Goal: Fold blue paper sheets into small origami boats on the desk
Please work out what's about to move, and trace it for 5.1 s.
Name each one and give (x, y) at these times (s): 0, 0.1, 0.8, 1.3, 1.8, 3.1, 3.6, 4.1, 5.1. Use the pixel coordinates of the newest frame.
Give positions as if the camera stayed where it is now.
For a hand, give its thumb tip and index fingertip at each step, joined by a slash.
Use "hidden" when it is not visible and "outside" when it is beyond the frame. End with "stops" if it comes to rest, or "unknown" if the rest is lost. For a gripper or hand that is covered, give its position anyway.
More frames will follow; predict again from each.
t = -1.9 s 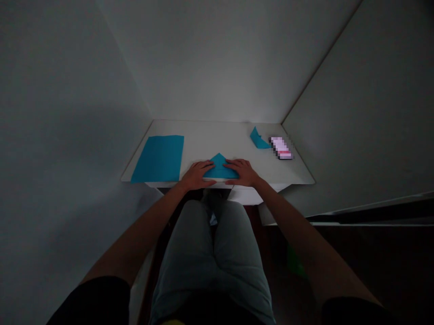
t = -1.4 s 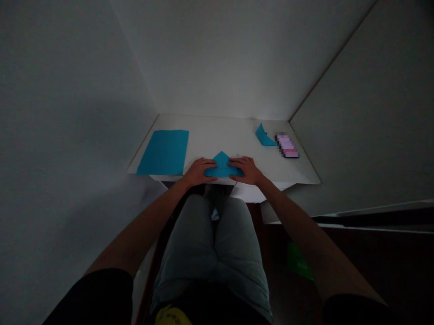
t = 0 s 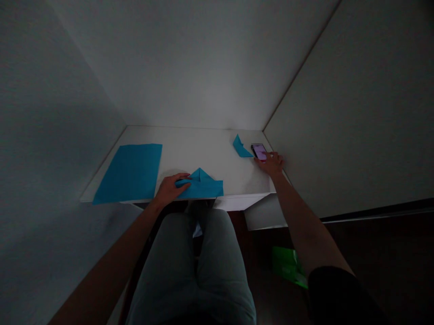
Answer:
left hand: (190, 183)/(190, 176) (190, 183)/(190, 177) (192, 193)/(192, 187) (191, 188)/(198, 182) (182, 201)/(189, 189) (185, 199)/(188, 184) (183, 198)/(188, 187) (184, 194)/(186, 193) (185, 190)/(182, 180)
right hand: (255, 158)/(263, 153) (254, 155)/(263, 150) (206, 193)/(205, 186) (209, 184)/(204, 177) (212, 198)/(211, 186) unknown

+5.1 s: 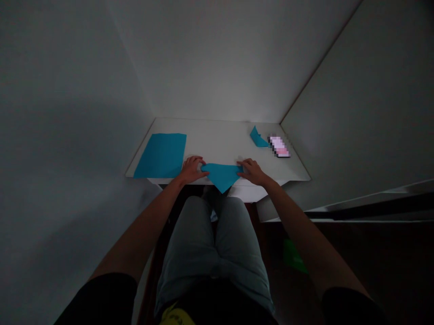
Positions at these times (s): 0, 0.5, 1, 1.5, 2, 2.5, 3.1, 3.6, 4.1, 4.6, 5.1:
blue folded paper boat: (222, 176) (223, 175) (222, 177) (220, 176) (220, 177) (221, 177) (221, 172) (223, 178) (224, 166) (223, 157) (220, 161)
left hand: (207, 173)/(204, 164) (207, 174)/(205, 163) (207, 174)/(207, 168) (206, 167)/(207, 166) (208, 173)/(208, 168) (209, 173)/(208, 168) (206, 166)/(205, 163) (209, 179)/(211, 173) (210, 169)/(210, 168) (208, 163)/(207, 161) (209, 165)/(207, 161)
right hand: (237, 173)/(236, 163) (237, 173)/(237, 168) (237, 174)/(233, 168) (242, 177)/(238, 170) (235, 182)/(237, 164) (235, 172)/(236, 164) (237, 178)/(235, 174) (233, 186)/(233, 176) (236, 170)/(240, 161) (237, 160)/(240, 154) (232, 168)/(233, 162)

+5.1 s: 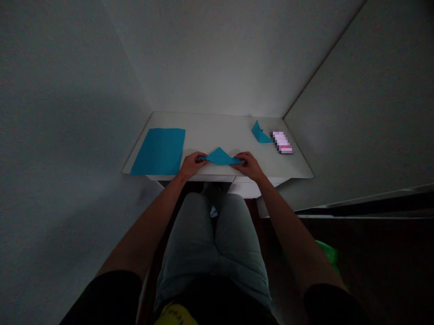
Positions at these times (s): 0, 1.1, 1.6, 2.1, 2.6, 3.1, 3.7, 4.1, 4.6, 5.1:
blue folded paper boat: (220, 158) (221, 157) (222, 155) (213, 152) (217, 165) (218, 167) (217, 167) (218, 170) (222, 158) (224, 162)
left hand: (208, 162)/(206, 157) (205, 156)/(207, 157) (209, 161)/(206, 163) (205, 159)/(203, 153) (208, 167)/(211, 162) (212, 171)/(210, 167) (209, 164)/(213, 162) (211, 181)/(213, 169) (215, 155)/(214, 155) (212, 159)/(215, 159)
right hand: (232, 165)/(234, 159) (236, 159)/(237, 157) (225, 153)/(230, 146) (220, 153)/(219, 141) (228, 168)/(223, 164) (228, 169)/(227, 168) (228, 167)/(221, 164) (225, 187)/(221, 166) (231, 160)/(231, 162) (237, 158)/(233, 160)

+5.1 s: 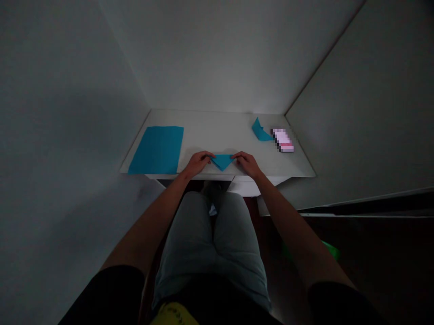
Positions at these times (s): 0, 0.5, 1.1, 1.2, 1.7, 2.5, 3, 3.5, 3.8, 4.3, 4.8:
blue folded paper boat: (222, 161) (218, 149) (218, 155) (217, 155) (217, 154) (214, 155) (215, 154) (215, 147) (214, 149) stops
left hand: (210, 158)/(214, 158) (213, 153)/(210, 153) (218, 166)/(214, 163) (219, 164)/(214, 163) (217, 162)/(212, 158) (212, 158)/(210, 149) (210, 151)/(211, 154) (199, 143)/(197, 150) (212, 152)/(206, 149) (207, 147)/(206, 158) (193, 140)/(199, 147)
right hand: (236, 157)/(232, 159) (232, 154)/(234, 153) (213, 156)/(213, 152) (213, 157)/(213, 151) (217, 156)/(215, 148) (218, 156)/(221, 150) (222, 150)/(222, 155) (229, 146)/(233, 151) (226, 148)/(232, 153) (229, 146)/(229, 161) (234, 144)/(230, 156)

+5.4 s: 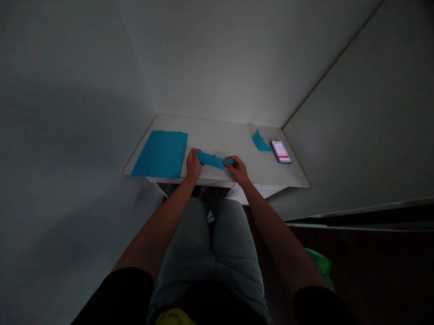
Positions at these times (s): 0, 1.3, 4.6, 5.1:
blue folded paper boat: (214, 161) (266, 145) stops
blue paper sheet: (162, 153) (162, 153) hidden (218, 163)
left hand: (195, 147)/(200, 155) (209, 154)/(206, 157) unknown
right hand: (224, 162)/(226, 160) (240, 165)/(241, 159) unknown

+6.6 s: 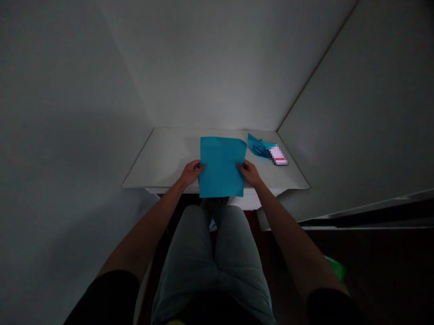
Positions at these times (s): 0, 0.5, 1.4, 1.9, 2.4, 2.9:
blue paper sheet: (222, 167) (225, 178) (223, 178) (217, 176) stops
left hand: (205, 166)/(205, 166) (205, 165)/(208, 163) (223, 176)/(221, 165) (212, 169)/(204, 162) (222, 181)/(222, 170) (214, 187)/(215, 176)
right hand: (236, 165)/(235, 162) (242, 166)/(239, 165) (227, 176)/(225, 176) (227, 179)/(223, 173) (227, 178)/(224, 172) (225, 184)/(225, 172)

